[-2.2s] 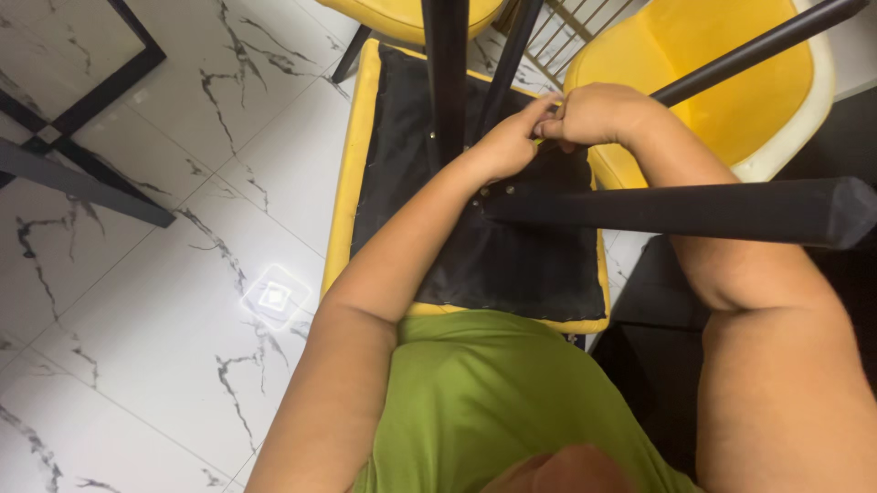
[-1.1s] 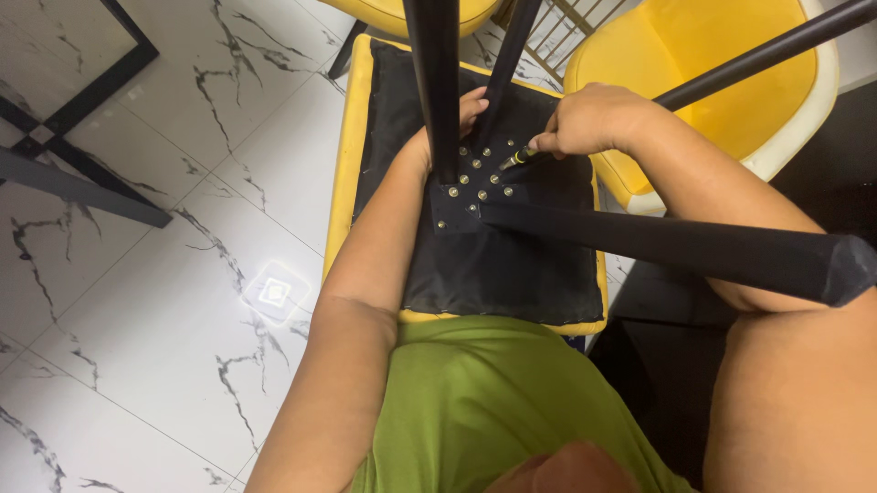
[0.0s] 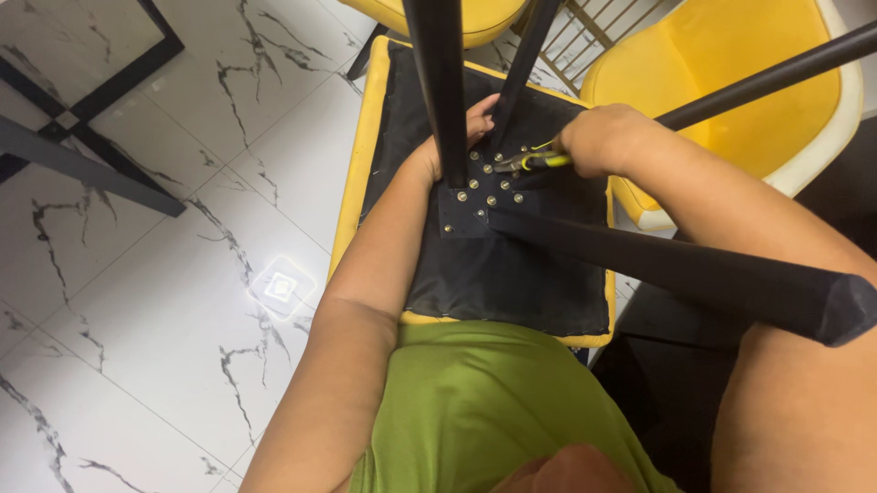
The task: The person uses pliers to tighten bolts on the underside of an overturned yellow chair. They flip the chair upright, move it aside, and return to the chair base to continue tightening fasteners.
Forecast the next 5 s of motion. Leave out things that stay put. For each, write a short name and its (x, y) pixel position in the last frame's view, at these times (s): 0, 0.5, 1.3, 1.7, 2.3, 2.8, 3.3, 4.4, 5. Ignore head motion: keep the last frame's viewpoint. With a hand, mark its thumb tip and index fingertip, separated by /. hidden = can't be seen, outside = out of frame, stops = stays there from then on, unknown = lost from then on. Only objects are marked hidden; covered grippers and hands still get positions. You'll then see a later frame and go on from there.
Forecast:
pliers with yellow and black handles: (540, 160) (538, 126) (528, 128) (523, 127) (529, 133) (535, 127) (527, 125) (527, 134) (513, 142)
left hand: (490, 125)/(503, 96) (492, 126)/(500, 96) (492, 132)/(503, 97) (493, 130)/(501, 95) (487, 136)/(502, 96) stops
right hand: (587, 166)/(558, 154) (572, 130)/(567, 124) (555, 135)/(562, 126) (553, 131)/(564, 120) (566, 130)/(571, 125) (570, 128)/(548, 118) (561, 123)/(563, 120) (563, 133)/(544, 117) (551, 139)/(556, 127)

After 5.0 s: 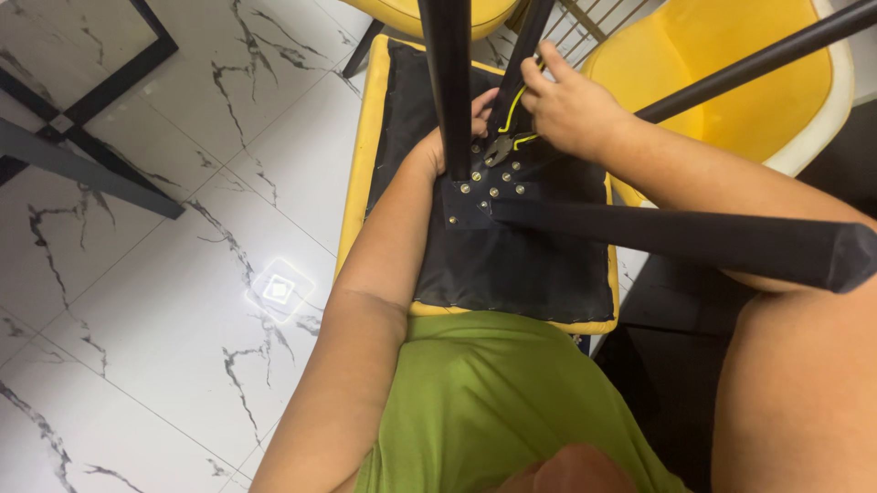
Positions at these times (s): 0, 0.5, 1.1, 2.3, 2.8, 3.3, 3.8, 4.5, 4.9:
pliers with yellow and black handles: (513, 131) (513, 132) (532, 127) (515, 142) (509, 137) (504, 124) stops
left hand: (484, 134)/(503, 90) (486, 127)/(500, 86) (477, 134)/(493, 93) (477, 144)/(495, 104) (481, 135)/(493, 103) (480, 117)/(490, 96) (483, 122)/(503, 105) (484, 120)/(495, 100) (475, 115)/(489, 94)
right hand: (549, 126)/(554, 115) (547, 133)/(558, 117) (565, 126)/(543, 111) (547, 138)/(556, 121) (540, 136)/(541, 122) (535, 130)/(539, 105) (523, 117)/(526, 97) (526, 124)/(535, 110) (535, 138)/(533, 116)

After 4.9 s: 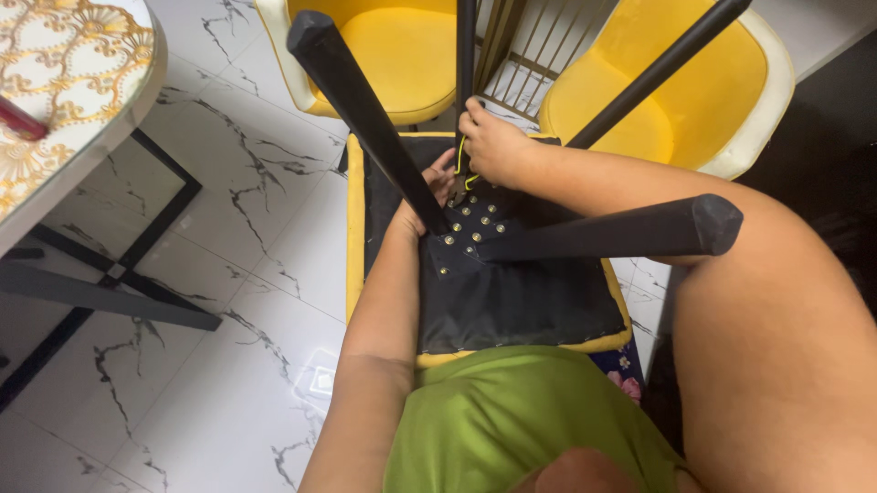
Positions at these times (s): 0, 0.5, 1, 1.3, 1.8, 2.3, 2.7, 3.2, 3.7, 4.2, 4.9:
pliers with yellow and black handles: (463, 174) (459, 172) (452, 180) (454, 183) (459, 182) (464, 172) (480, 180) (472, 185) (464, 187) (468, 185) (472, 181)
right hand: (496, 178)/(491, 159) (483, 165)/(485, 148) (470, 172)/(470, 149) (477, 177)/(480, 160) (485, 174)/(484, 160) (491, 172)/(490, 155) (507, 174)/(499, 165) (500, 177)/(498, 165) (493, 182)/(493, 163) (494, 180)/(497, 164) (503, 173)/(497, 165)

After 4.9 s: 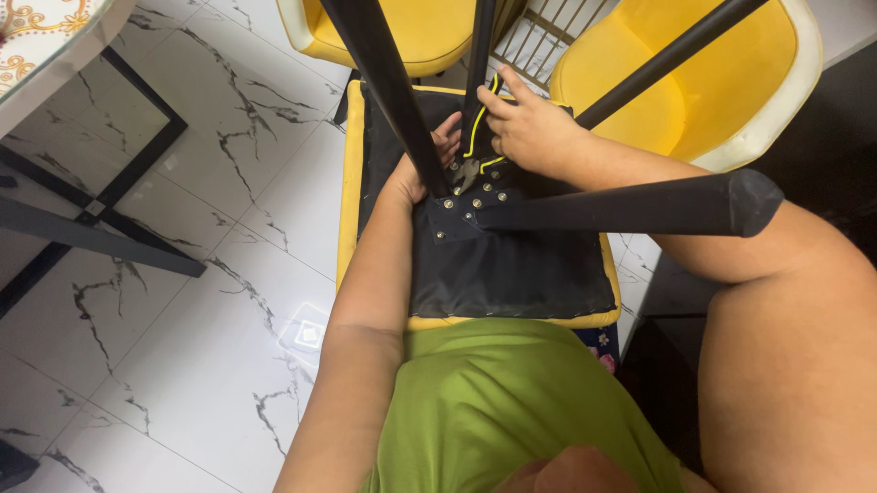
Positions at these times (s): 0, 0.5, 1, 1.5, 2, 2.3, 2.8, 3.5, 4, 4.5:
pliers with yellow and black handles: (478, 156) (480, 158) (474, 160) (475, 159) (474, 158) (475, 163) (475, 164) (484, 165) (549, 161) (484, 171)
yellow chair with black legs and black underside: (471, 205) (473, 206) (472, 206) (472, 207) (473, 206) (473, 205) (473, 207) (475, 204) (484, 205) (501, 212)
left hand: (445, 137)/(457, 115) (447, 139)/(457, 116) (448, 138)/(458, 115) (449, 137)/(458, 116) (449, 139)/(458, 116) (451, 138)/(459, 115) (448, 138)/(459, 117) (444, 133)/(451, 114) (425, 155)/(428, 169) (485, 208)/(485, 172)
right hand: (512, 151)/(506, 141) (511, 150)/(515, 138) (505, 159)/(507, 145) (512, 158)/(513, 143) (508, 160)/(510, 146) (502, 159)/(504, 140) (506, 162)/(511, 147) (520, 156)/(500, 150) (588, 186)/(578, 162) (497, 185)/(493, 165)

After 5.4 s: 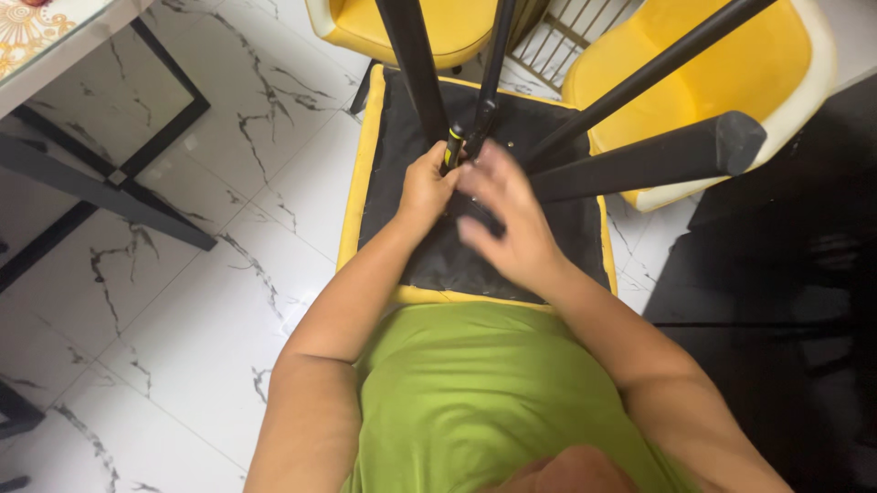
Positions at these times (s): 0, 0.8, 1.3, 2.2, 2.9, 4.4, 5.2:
pliers with yellow and black handles: (463, 144) (481, 155) (473, 157) (492, 156) (510, 161) (492, 157) (497, 155)
yellow chair with black legs and black underside: (477, 189) (460, 196) (470, 191) (468, 195) (476, 190) stops
left hand: (468, 169)/(461, 156) (445, 125)/(449, 93) (448, 170)/(465, 146) (482, 136)/(476, 142) (468, 150)/(482, 122) (472, 162)/(486, 139) (470, 162)/(487, 138)
right hand: (469, 229)/(466, 179) (484, 147)/(488, 94) (477, 154)/(468, 105) (502, 138)/(530, 84) (518, 144)/(562, 96) (498, 151)/(505, 118) (500, 142)/(527, 100)

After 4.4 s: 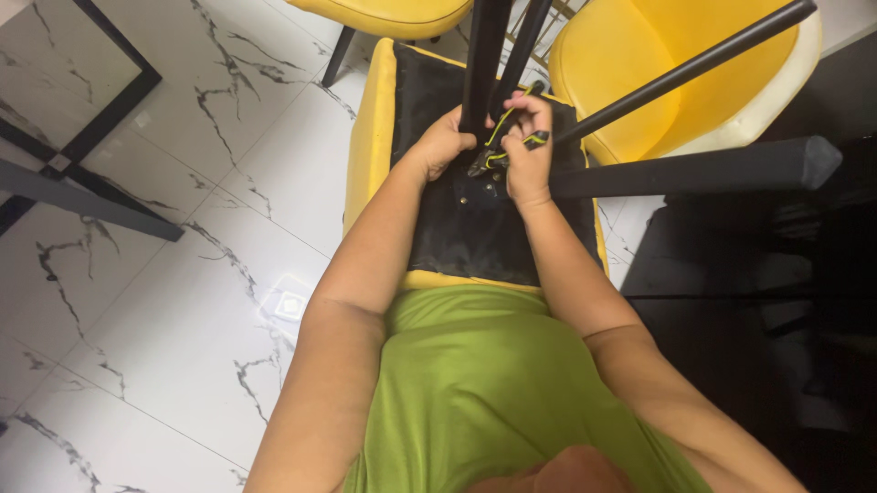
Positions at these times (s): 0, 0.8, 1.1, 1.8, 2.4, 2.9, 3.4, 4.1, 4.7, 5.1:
pliers with yellow and black handles: (503, 142) (505, 140) (502, 146) (544, 134) (520, 156) (518, 153) (505, 142) (497, 144) (488, 147) (484, 146)
left hand: (476, 146)/(492, 121) (475, 147)/(493, 120) (475, 147)/(493, 121) (452, 165)/(444, 151) (462, 170)/(464, 170) (460, 174)/(464, 171) (436, 38)/(464, 52) (447, 89)/(477, 99) stops
right hand: (509, 136)/(518, 101) (508, 125)/(539, 81) (509, 124)/(516, 104) (542, 132)/(558, 103) (518, 148)/(526, 132) (517, 144)/(531, 125) (510, 125)/(545, 71) (504, 117)/(548, 69) (479, 141)/(489, 117) (485, 141)/(482, 124)

